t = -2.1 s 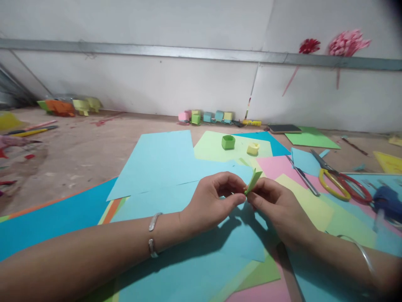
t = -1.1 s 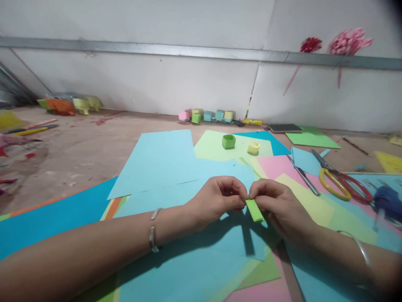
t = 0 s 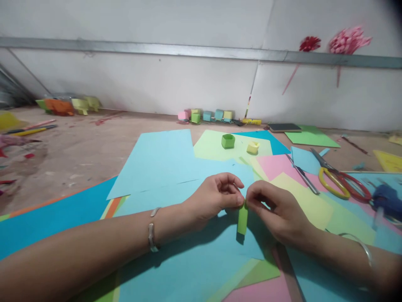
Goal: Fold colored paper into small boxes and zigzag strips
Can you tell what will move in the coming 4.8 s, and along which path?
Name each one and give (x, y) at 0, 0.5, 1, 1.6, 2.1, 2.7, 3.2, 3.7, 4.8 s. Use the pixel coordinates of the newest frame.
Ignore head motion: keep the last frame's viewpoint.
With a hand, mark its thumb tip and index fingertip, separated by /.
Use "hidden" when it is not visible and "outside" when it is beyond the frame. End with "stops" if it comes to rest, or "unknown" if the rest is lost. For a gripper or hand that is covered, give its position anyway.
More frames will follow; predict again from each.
green zigzag paper strip: (242, 218) (246, 191) (250, 186) (243, 191) (244, 194) (245, 204) (243, 216) (239, 204) (245, 195)
left hand: (250, 201)/(242, 189) (248, 192)/(236, 188) (251, 202)/(244, 193) (244, 206)/(241, 197) (249, 203)/(242, 197) (248, 201)/(245, 197) (246, 211)/(242, 202) (246, 195)/(236, 190) (255, 209)/(240, 193)
right hand: (251, 199)/(250, 207) (249, 194)/(248, 198) (253, 193)/(258, 200) (247, 198)/(249, 204) (247, 201)/(250, 200) (247, 198)/(251, 202) (246, 206)/(248, 203) (252, 200)/(242, 204) (244, 199)/(246, 199)

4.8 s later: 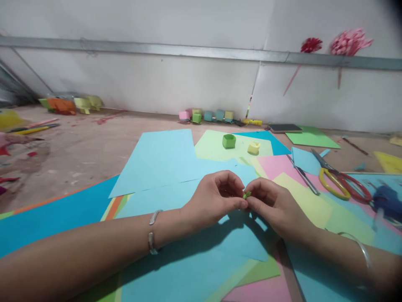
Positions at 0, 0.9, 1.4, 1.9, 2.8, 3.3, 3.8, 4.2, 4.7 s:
green zigzag paper strip: (246, 195) (248, 200) (244, 196) (250, 203) (232, 169) (220, 173) stops
light green paper sheet: (349, 224) (349, 224) (349, 224) (349, 224) (349, 224) (349, 224) (389, 248) outside (196, 164)
left hand: (256, 208)/(241, 192) (250, 204)/(245, 197) (245, 201)/(238, 193) (261, 211)/(243, 205) (239, 168)/(229, 169) (211, 137)/(208, 137) (224, 162)/(223, 157) (228, 157)/(225, 156) (205, 81)/(220, 131)
right hand: (245, 198)/(248, 198) (250, 198)/(252, 201) (247, 197)/(250, 201) (249, 203)/(259, 220) (291, 151)/(297, 171) (351, 234)/(362, 229) outside outside (218, 116)/(226, 156)

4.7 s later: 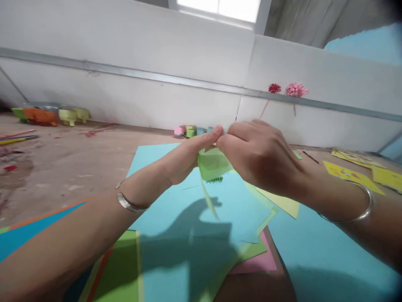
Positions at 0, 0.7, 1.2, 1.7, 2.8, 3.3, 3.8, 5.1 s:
light green paper sheet: (214, 166) (215, 194) (225, 204) (232, 208) (234, 195) (234, 190) (237, 193) (236, 194)
left hand: (224, 124)/(228, 147) (208, 193)/(218, 190) (225, 200)/(225, 201) unknown
right hand: (229, 140)/(232, 161) (244, 170)/(249, 173) (251, 170)/(248, 179) (259, 195)/(241, 197) (251, 186)/(242, 179) (249, 186)/(247, 189) (248, 187)/(254, 193) (252, 182)/(252, 186)

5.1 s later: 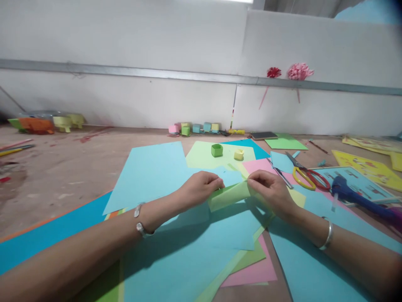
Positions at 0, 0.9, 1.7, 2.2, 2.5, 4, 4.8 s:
light green paper sheet: (230, 195) (227, 204) (231, 204) (235, 202) (233, 201) (223, 205) (229, 197)
slim metal craft knife: (282, 177) (282, 177) (282, 177) (282, 177) (282, 177) (282, 177) (270, 163)
left hand: (225, 182)/(222, 195) (215, 200)/(216, 201) (217, 200)/(223, 209) (214, 209)/(240, 205) (211, 206)/(239, 208) unknown
right hand: (249, 181)/(249, 186) (244, 194)/(244, 198) (242, 195)/(240, 200) (244, 196)/(244, 203) (244, 196)/(245, 203) (251, 206)/(254, 206) (276, 180)/(276, 176)

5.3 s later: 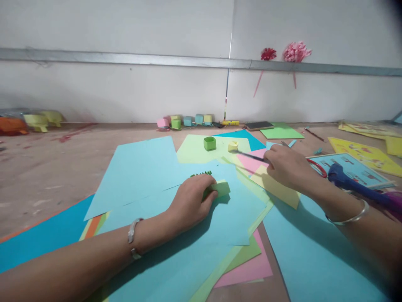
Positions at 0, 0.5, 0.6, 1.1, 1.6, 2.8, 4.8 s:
light green paper sheet: (220, 190) (218, 194) (222, 192) (221, 192) (218, 191) (224, 201) (215, 210)
slim metal craft knife: (254, 158) (240, 193) (240, 193) (233, 195) (237, 198) (240, 206) (228, 214)
left hand: (213, 191)/(213, 193) (210, 191)/(219, 187) (212, 191)/(220, 197) (214, 192)/(223, 194) (214, 193)/(223, 194) (219, 209)/(230, 203) (202, 226)/(224, 211)
right hand: (275, 162)/(270, 165) (262, 187)/(254, 193) (257, 190)/(247, 194) (252, 189)/(233, 197) (257, 195)/(237, 203) (265, 203)/(240, 212) (251, 218)/(227, 224)

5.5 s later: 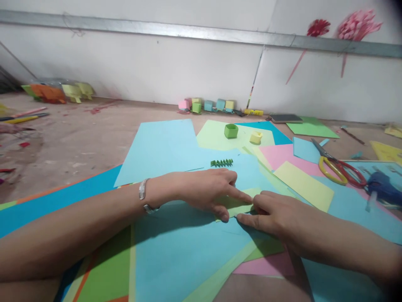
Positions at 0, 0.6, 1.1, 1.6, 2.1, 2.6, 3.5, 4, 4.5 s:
light green paper sheet: (239, 204) (238, 203) (240, 203) (245, 203) (247, 198) (248, 191) (250, 176) (249, 188) (251, 197)
slim metal craft knife: (245, 214) (242, 219) (227, 239) (271, 194) (300, 164) stops
light green paper offcut: hidden hidden hidden hidden hidden (276, 148) (264, 150) stops
left hand: (227, 221)/(252, 204) (221, 224)/(244, 208) (220, 225)/(245, 208) (220, 223)/(246, 210) (244, 207)/(244, 179) (243, 174)/(244, 167) (235, 154)/(227, 164) (201, 177)/(216, 167) (232, 213)/(228, 199)
right hand: (256, 225)/(242, 223) (266, 230)/(245, 228) (253, 254)/(249, 253) unknown

